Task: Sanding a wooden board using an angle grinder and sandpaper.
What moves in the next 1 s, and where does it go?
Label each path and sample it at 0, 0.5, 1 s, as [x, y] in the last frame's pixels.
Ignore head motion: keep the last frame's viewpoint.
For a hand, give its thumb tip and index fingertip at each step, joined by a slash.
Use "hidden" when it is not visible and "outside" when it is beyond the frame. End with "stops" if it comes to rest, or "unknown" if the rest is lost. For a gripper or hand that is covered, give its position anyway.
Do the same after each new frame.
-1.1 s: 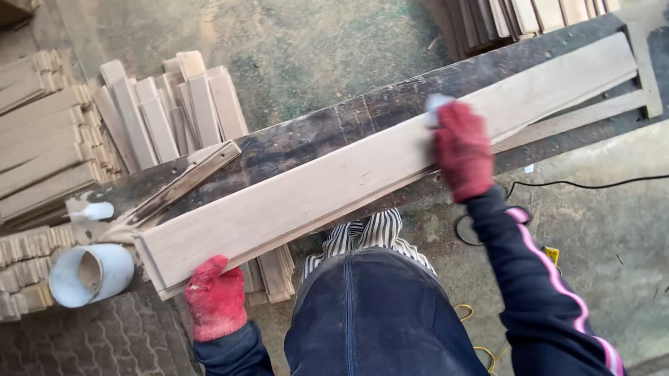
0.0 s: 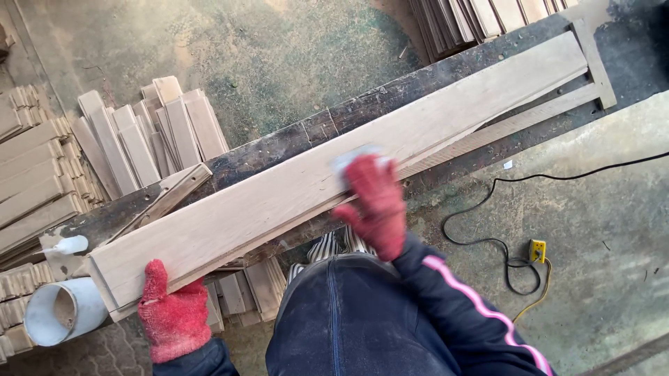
small pale blue-gray sandpaper piece: [358, 165] [318, 164] [407, 111]
left hand: [153, 270]/[152, 253] [149, 264]/[145, 251] [128, 274]/[141, 264]
right hand: [340, 201]/[357, 158] [304, 220]/[312, 168] [387, 141]/[395, 114]

